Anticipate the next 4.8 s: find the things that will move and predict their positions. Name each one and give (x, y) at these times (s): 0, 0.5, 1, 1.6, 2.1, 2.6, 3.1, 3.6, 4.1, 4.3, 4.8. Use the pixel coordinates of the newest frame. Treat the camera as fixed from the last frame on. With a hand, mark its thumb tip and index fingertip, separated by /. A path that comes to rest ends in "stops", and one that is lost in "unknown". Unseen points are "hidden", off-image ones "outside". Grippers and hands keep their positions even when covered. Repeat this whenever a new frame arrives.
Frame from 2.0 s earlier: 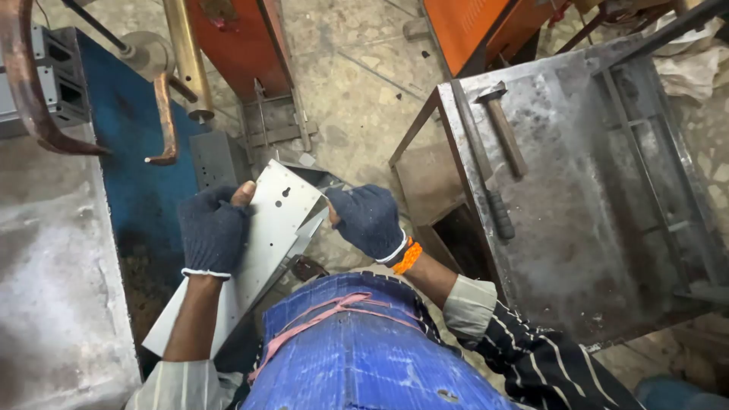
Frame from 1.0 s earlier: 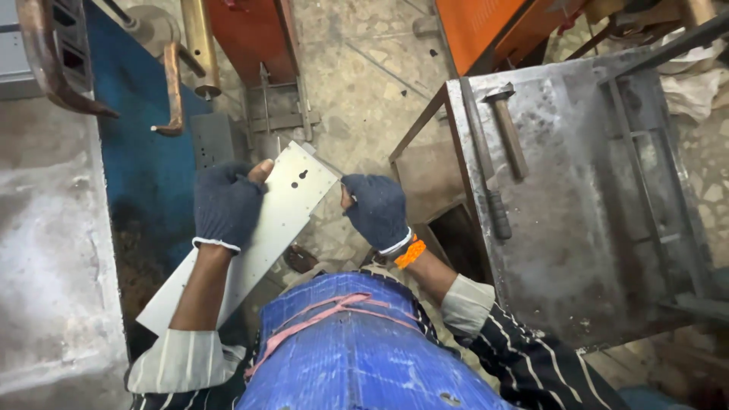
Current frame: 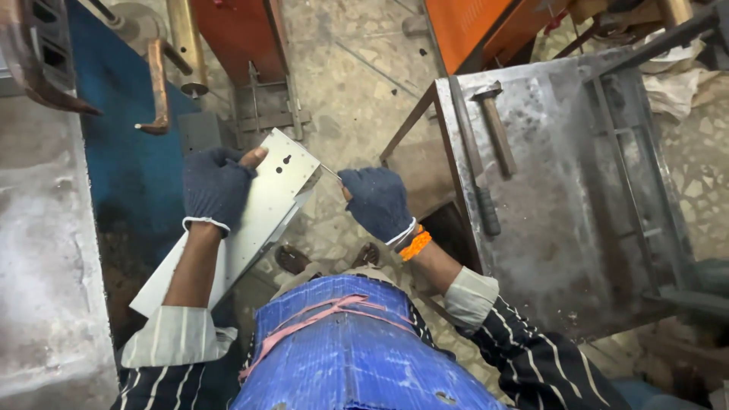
gray sheet-metal frame: (245, 233) (251, 237) (259, 238) (303, 211) (304, 206) (289, 220) (294, 214) (291, 219) (302, 220) (303, 229) (414, 192)
wooden-handled hammer: (496, 128) (496, 128) (496, 128) (503, 115) (478, 116) (391, 161) (368, 190) (384, 169) (480, 127) (506, 144) (506, 144)
small flat metal strip: (331, 173) (331, 169) (374, 141) (286, 113) (277, 117) (270, 123) (268, 123) (274, 121) (299, 127) (318, 132) (460, 84)
left hand: (263, 152)/(249, 166) (270, 153)/(254, 170) (262, 149)/(259, 139) (305, 126)/(302, 143) (296, 122)/(294, 151) (289, 130)/(283, 153) (285, 127)/(274, 157) (290, 130)/(279, 154) (316, 137)/(303, 161) (335, 153)/(319, 168) (468, 104)/(439, 120)
right hand: (345, 186)/(343, 179) (348, 196)/(338, 165) (385, 150)/(386, 148) (482, 123)/(502, 105) (467, 130)/(469, 132) (408, 178)/(413, 148) (390, 207)/(394, 176) (401, 190)/(410, 165) (488, 133)/(493, 118) (467, 154)/(467, 128) (474, 255)/(483, 240)

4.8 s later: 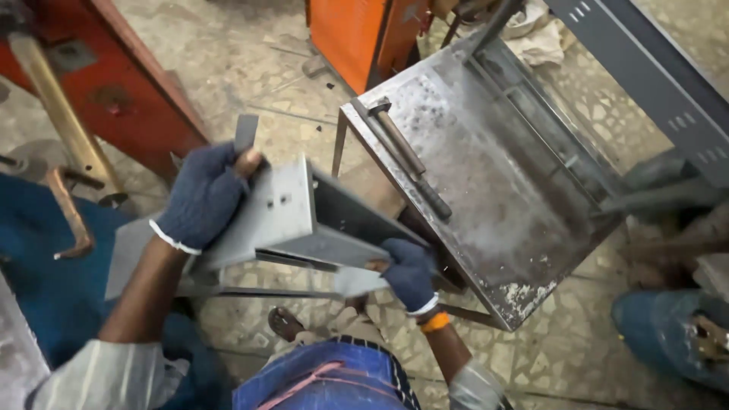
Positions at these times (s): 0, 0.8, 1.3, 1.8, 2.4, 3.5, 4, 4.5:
gray sheet-metal frame: (290, 233) (691, 155) (680, 69) (696, 58) (266, 155) stops
long flat file with black handle: (399, 159) (399, 159) (399, 159) (399, 159) (388, 143) (76, 227) (44, 231) (8, 270)
small flat metal strip: (245, 136) (351, 162) (404, 181) (372, 183) (248, 225) outside outside outside
left hand: (257, 152)/(251, 171) (358, 178)/(361, 183) (409, 187)/(407, 209) (374, 188)/(381, 203) (259, 233)/(269, 233) outside outside outside
right hand: (378, 263)/(381, 246) (556, 111)/(590, 124) (572, 73)/(575, 58) (549, 76)/(565, 52) (413, 180)/(427, 179) (177, 207)/(152, 181) (149, 198)/(122, 179) (113, 231)/(88, 208)

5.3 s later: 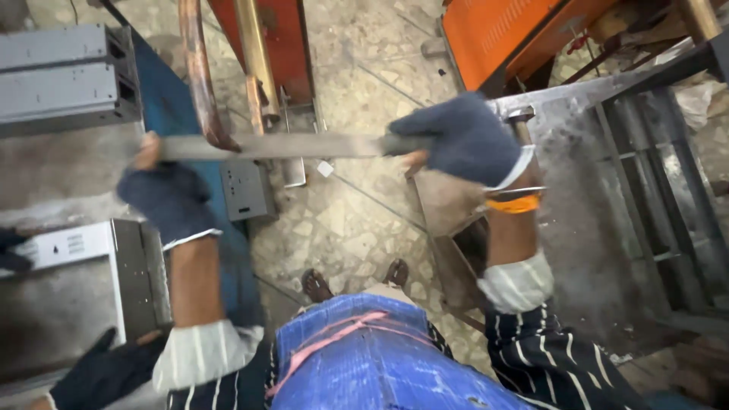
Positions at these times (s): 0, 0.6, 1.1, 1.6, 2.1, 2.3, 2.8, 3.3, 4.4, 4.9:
gray sheet-metal frame: (68, 298) (68, 298) (68, 298) (68, 298) (68, 298) (68, 298) (68, 298) (68, 298) (7, 283) (179, 214)
long flat file with black handle: (290, 146) (175, 136) (163, 144) (261, 170) (392, 189) (469, 171) (499, 154) stops
small flat metal strip: (123, 150) (11, 152) (3, 172) (122, 176) (298, 175) (363, 170) (358, 178) (257, 215) (203, 231) (348, 167)
left hand: (148, 138)/(157, 162) outside/(0, 282) (55, 163)/(86, 187) (141, 159)/(161, 169) (311, 178)/(319, 184) (378, 180)/(385, 177) (376, 183)/(380, 194) (266, 212)/(284, 219) (208, 238)/(200, 244) (353, 176)/(346, 188)
right hand: (398, 169)/(394, 129) (302, 152)/(291, 114) (284, 160)/(279, 121) (369, 185)/(355, 159) (434, 230)/(431, 215) (479, 217)/(484, 207) (508, 186)/(514, 184) (430, 171)/(433, 159) (258, 210)/(256, 204) (345, 170)/(326, 170)

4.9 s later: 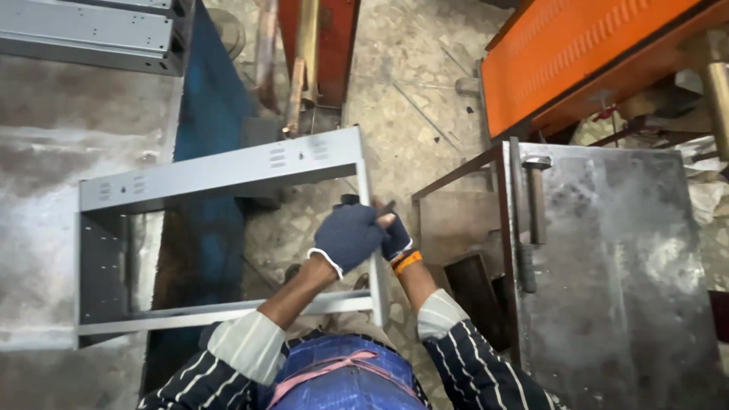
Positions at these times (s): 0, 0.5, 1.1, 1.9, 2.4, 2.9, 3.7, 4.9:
gray sheet-metal frame: (228, 233) (475, 248) (444, 280) (266, 258) (175, 275) (129, 288) (120, 294) (181, 241)
small flat metal strip: (386, 210) (384, 214) (330, 243) (268, 217) (239, 184) (236, 159) (236, 150) (265, 136)
left hand: (390, 221)/(376, 229) (397, 221)/(392, 244) (345, 245)/(355, 244) (273, 215)/(295, 226) (248, 185)/(275, 204) (234, 164)/(233, 153) (243, 152)/(239, 136) (271, 138)/(273, 121)
right hand: (376, 204)/(356, 197) (411, 215)/(389, 200) (387, 217)/(365, 208) (330, 176)/(334, 165) (292, 242)/(308, 162) (302, 246)/(311, 166) (304, 247)/(313, 165) (322, 237)/(321, 151)

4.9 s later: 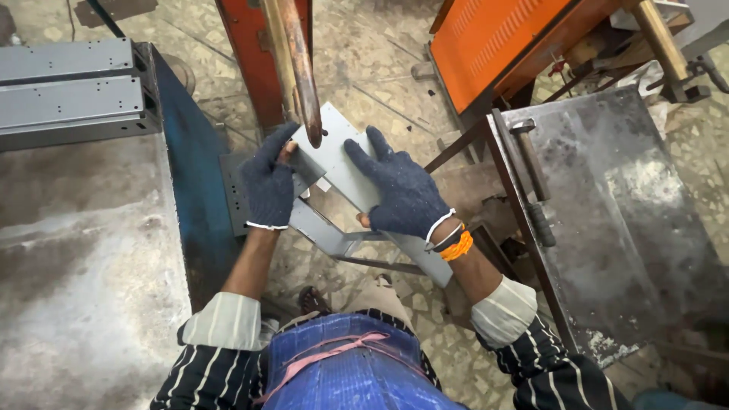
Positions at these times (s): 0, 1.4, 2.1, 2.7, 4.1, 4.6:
gray sheet-metal frame: (362, 203) (380, 204) stops
left hand: (293, 144)/(291, 128) (319, 153)/(288, 141) (322, 157)/(292, 140) stops
right hand: (367, 222)/(347, 142) (355, 211)/(341, 144) (351, 216)/(343, 148) (355, 217)/(345, 147) (353, 214)/(345, 148) (349, 211)/(345, 147)

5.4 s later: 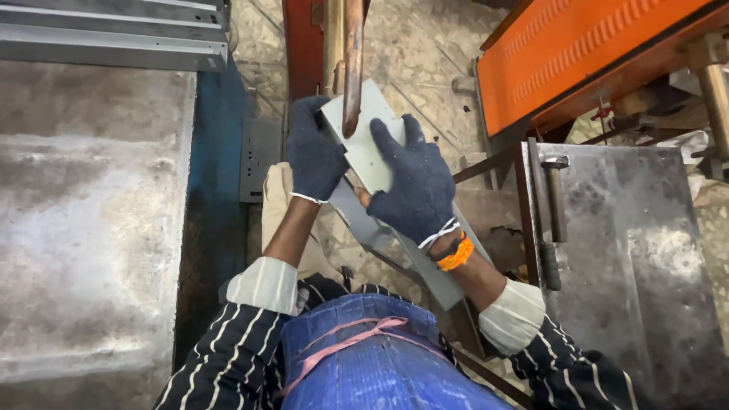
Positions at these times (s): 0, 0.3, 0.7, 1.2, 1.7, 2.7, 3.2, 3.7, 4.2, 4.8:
gray sheet-metal frame: (393, 199) (394, 198) (413, 184) (415, 181) (415, 186) (387, 190) (410, 213) (440, 233) (419, 208) (387, 225)
small flat metal strip: hidden hidden hidden hidden hidden hidden hidden hidden (314, 139) (388, 149)
left hand: (362, 134)/(325, 102) (360, 149)/(324, 99) (367, 163)/(326, 116) (363, 169)/(320, 131) (360, 175)/(319, 138) (366, 160)/(338, 111) (374, 192)/(359, 136) (353, 200)/(354, 181) (312, 159)/(312, 168) (383, 169)/(376, 177)
right hand: (360, 191)/(376, 120) (362, 192)/(372, 120) (389, 193)/(376, 123) (398, 193)/(372, 132) (398, 206)/(376, 142) (366, 183)/(422, 106) (387, 213)/(449, 136) (406, 234)/(453, 152) (508, 252)/(600, 148) (546, 218)/(586, 171)

